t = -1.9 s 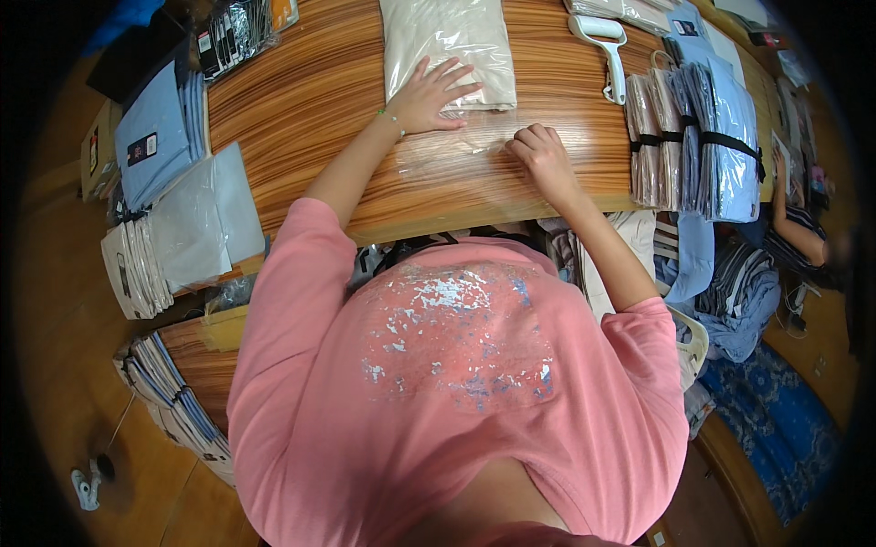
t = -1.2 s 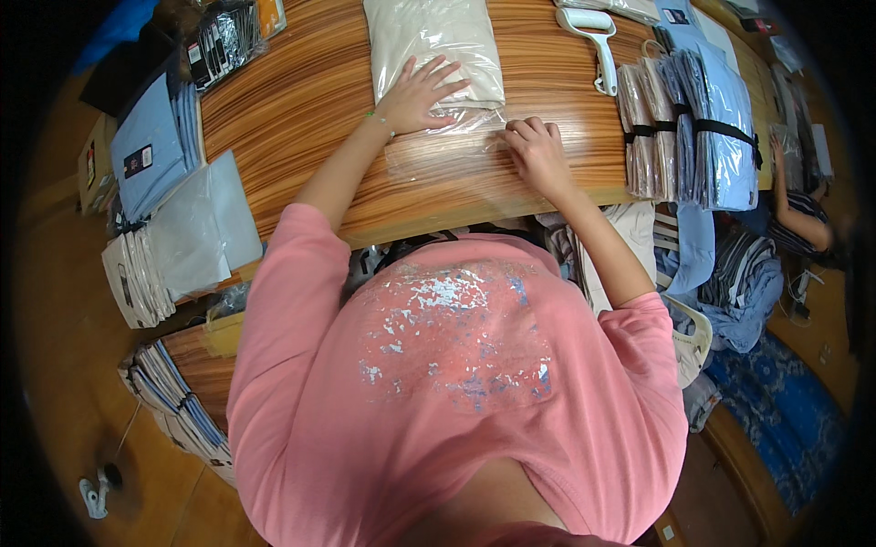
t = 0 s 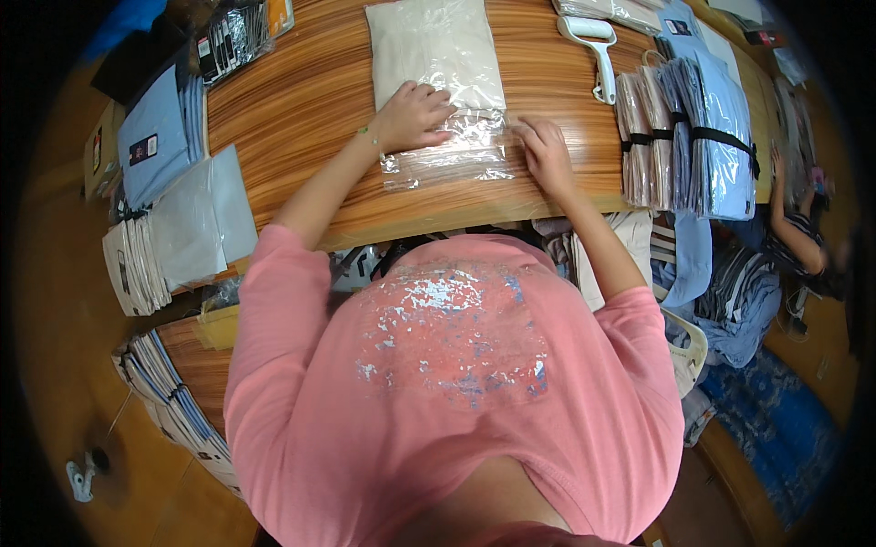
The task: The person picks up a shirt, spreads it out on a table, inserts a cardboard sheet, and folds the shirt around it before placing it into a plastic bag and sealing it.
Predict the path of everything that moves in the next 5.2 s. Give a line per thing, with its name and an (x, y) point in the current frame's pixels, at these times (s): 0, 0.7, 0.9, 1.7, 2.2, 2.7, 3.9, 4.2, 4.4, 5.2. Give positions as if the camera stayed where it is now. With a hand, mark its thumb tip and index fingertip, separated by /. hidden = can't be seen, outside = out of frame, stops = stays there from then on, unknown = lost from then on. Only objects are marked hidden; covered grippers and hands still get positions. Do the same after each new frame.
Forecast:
folded cream shirt in clear plastic bag: (437, 62) (432, 61) (434, 63) (438, 48) (439, 49) (433, 46) (431, 47) (430, 38) (435, 13) (432, 53)
left hand: (445, 136)/(454, 109) (385, 144)/(385, 133) (392, 139)/(390, 131) (376, 50)/(380, 54) (383, 47)/(384, 54) (389, 54)/(381, 55) (377, 80)/(368, 60) (400, 101)/(393, 68) (400, 77)/(399, 50) (418, 8)/outside
right hand: (527, 142)/(517, 129) (510, 132)/(506, 122) (502, 120)/(505, 114) (499, 68)/(498, 72) (494, 50)/(488, 55) (483, 51)/(495, 56) (484, 69)/(501, 45) (484, 88)/(482, 71) (488, 50)/(486, 41) (423, 6)/outside

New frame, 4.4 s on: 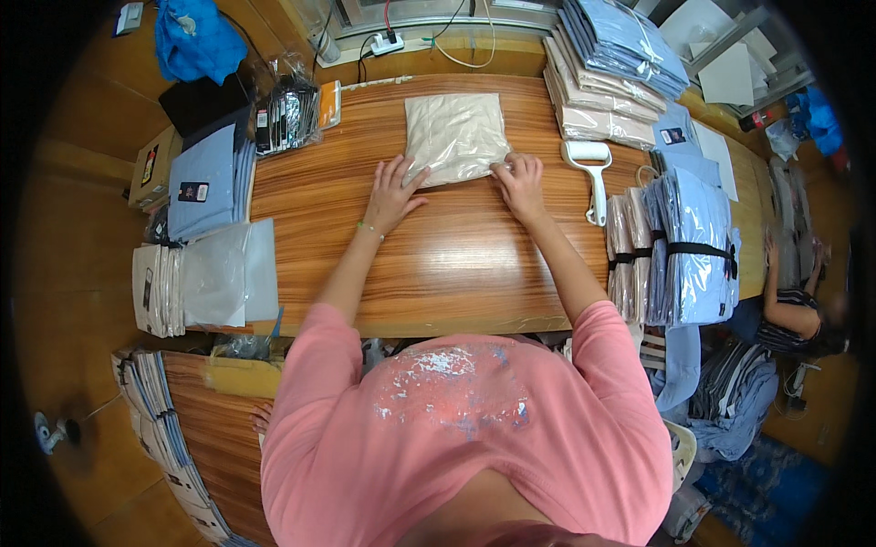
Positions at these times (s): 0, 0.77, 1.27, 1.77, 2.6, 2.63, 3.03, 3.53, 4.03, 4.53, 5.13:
folded cream shirt in clear plastic bag: (456, 137) (451, 172) (453, 174) (460, 209) (457, 209) (458, 210) (454, 208) (455, 217) (453, 235) (441, 220) (428, 212)
left hand: (422, 192)/(423, 168) (444, 127)/(436, 114) (448, 131)/(443, 116) (451, 161)/(446, 144) (444, 155)/(439, 141) (445, 154)/(439, 141) (432, 159)/(431, 141) (431, 167)/(431, 148) (379, 176)/(403, 182) (363, 224)/(346, 211) (245, 277)/(233, 264)
right hand: (497, 175)/(496, 166) (448, 125)/(452, 109) (449, 131)/(453, 116) (453, 164)/(458, 146) (448, 161)/(451, 146) (448, 161)/(451, 146) (476, 148)/(484, 126) unknown

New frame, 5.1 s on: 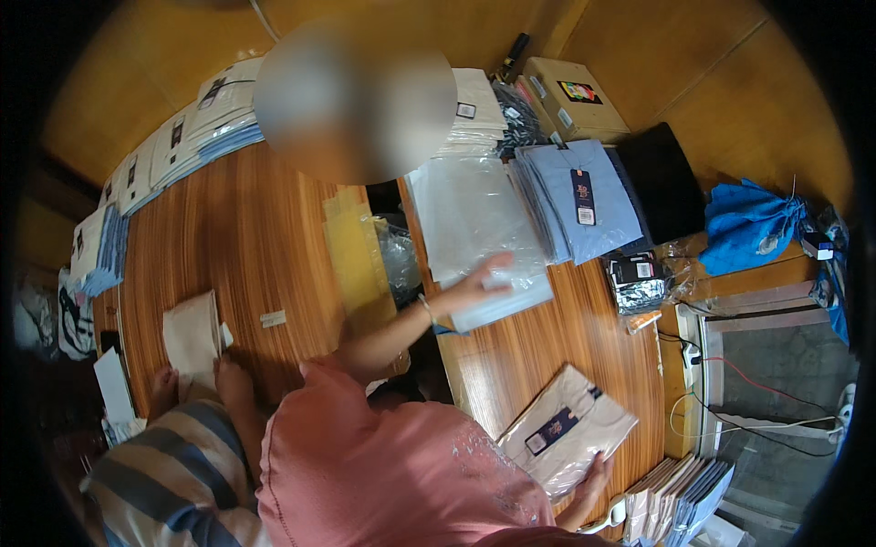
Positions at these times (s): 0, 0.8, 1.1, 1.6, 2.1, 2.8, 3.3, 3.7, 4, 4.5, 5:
folded cream shirt in clear plastic bag: (568, 431) (542, 83) (556, 85) (602, 113) hidden hidden hidden hidden (588, 117) stops
left hand: (502, 289)/(505, 256) (536, 70)/(507, 54) (557, 96)/(525, 72) (638, 168)/(623, 124) outside outside outside outside outside outside outside
right hand: (600, 452)/(605, 440) (590, 411)/(595, 398) (560, 449)/(566, 440) (517, 495)/(523, 487) outside outside outside outside outside outside outside

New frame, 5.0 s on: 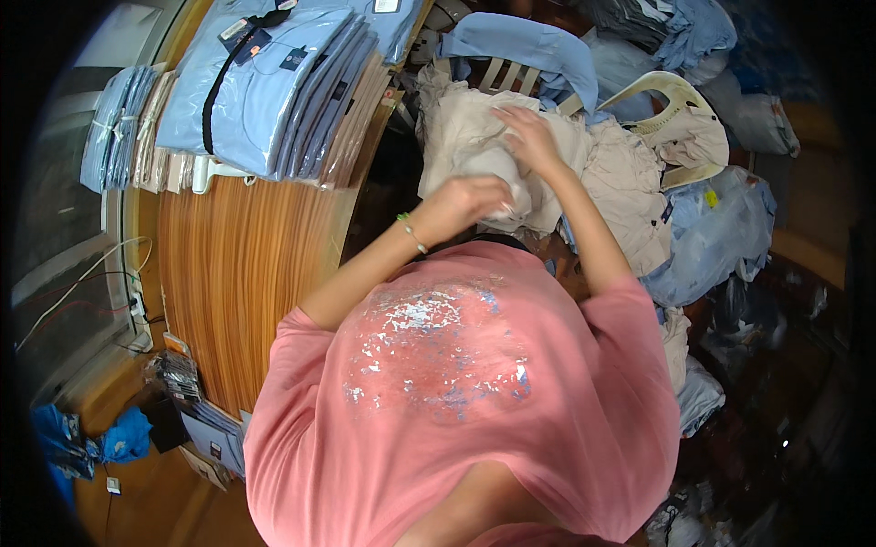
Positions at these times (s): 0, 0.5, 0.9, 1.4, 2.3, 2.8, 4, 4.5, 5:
cream long-sleeved shirt: (486, 157) (525, 175) (617, 123) (520, 178) (214, 362) (112, 326) (245, 301) (249, 306) (245, 309)
left hand: (497, 208)/(505, 197) (484, 201)/(478, 174) (481, 8)/outside (429, 226)/(430, 211) (137, 416)/(128, 409) (103, 381)/(103, 381) (278, 382)/(271, 388) (251, 378)/(245, 383) (226, 374)/(227, 364)
right hand: (507, 139)/(498, 127) (615, 114)/(610, 114) (804, 175)/(800, 161) (622, 257)/(618, 257) unknown

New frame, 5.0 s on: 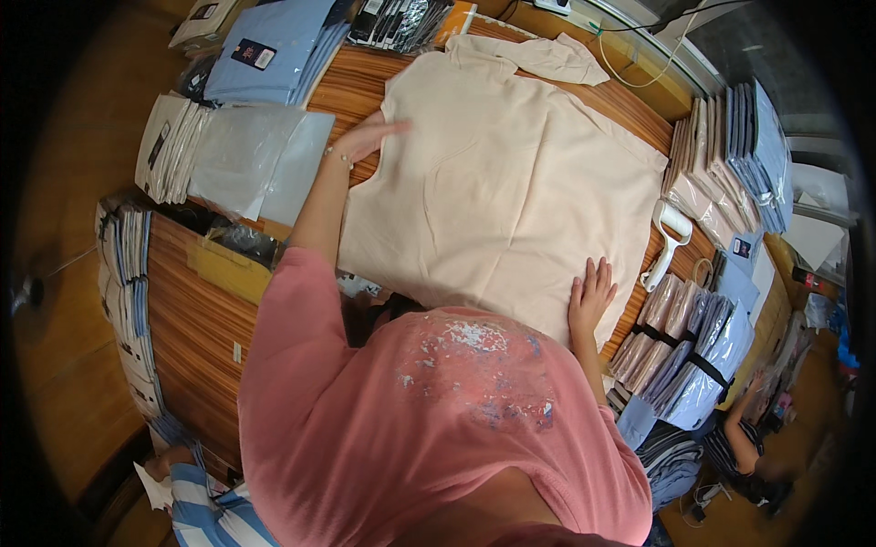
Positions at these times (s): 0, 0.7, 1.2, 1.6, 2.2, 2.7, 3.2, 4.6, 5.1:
cream long-sleeved shirt: (509, 191) (505, 194) (502, 196) (505, 194) (510, 195) (510, 192) (493, 189) (469, 200) (469, 200)
thin cardboard sheet: hidden hidden hidden hidden hidden hidden hidden (251, 181) (205, 218)
left hand: (408, 118)/(411, 110) (377, 111)/(367, 105) (355, 127)/(364, 115) (370, 139)/(369, 139) (379, 142)/(371, 138) (363, 84)/(359, 81) (402, 119)/(398, 97) (256, 205)/(250, 199) (304, 209)/(304, 204)

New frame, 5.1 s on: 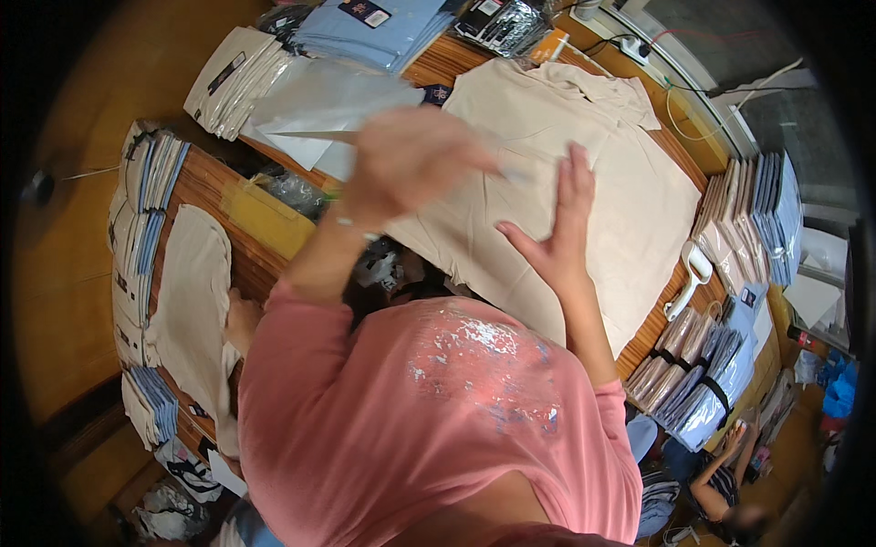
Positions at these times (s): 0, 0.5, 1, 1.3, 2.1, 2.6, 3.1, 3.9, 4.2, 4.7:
cream long-sleeved shirt: (547, 205) (547, 205) (547, 205) (547, 205) (547, 205) (547, 205) (546, 214) (589, 199) (599, 189) (595, 203)
thin cardboard sheet: (349, 116) (552, 218) (494, 159) (489, 159) (492, 157) (548, 146) stops
left hand: (464, 148)/(469, 143) (440, 109)/(445, 90) (431, 185)/(419, 150) (450, 198)/(457, 162) (453, 196)/(461, 166) (455, 220)/(454, 207) (418, 244)/(434, 245) (531, 183)/(545, 174) (533, 167)/(539, 157) (528, 182)/(531, 174)
right hand: (533, 206)/(547, 174) (591, 250)/(593, 237) (534, 187)/(535, 185) (527, 189)/(529, 187) (530, 194)/(545, 169) (558, 219)/(572, 201) (592, 368)/(602, 366) (672, 295)/(666, 285) (668, 281)/(661, 274) (609, 309)/(639, 303)

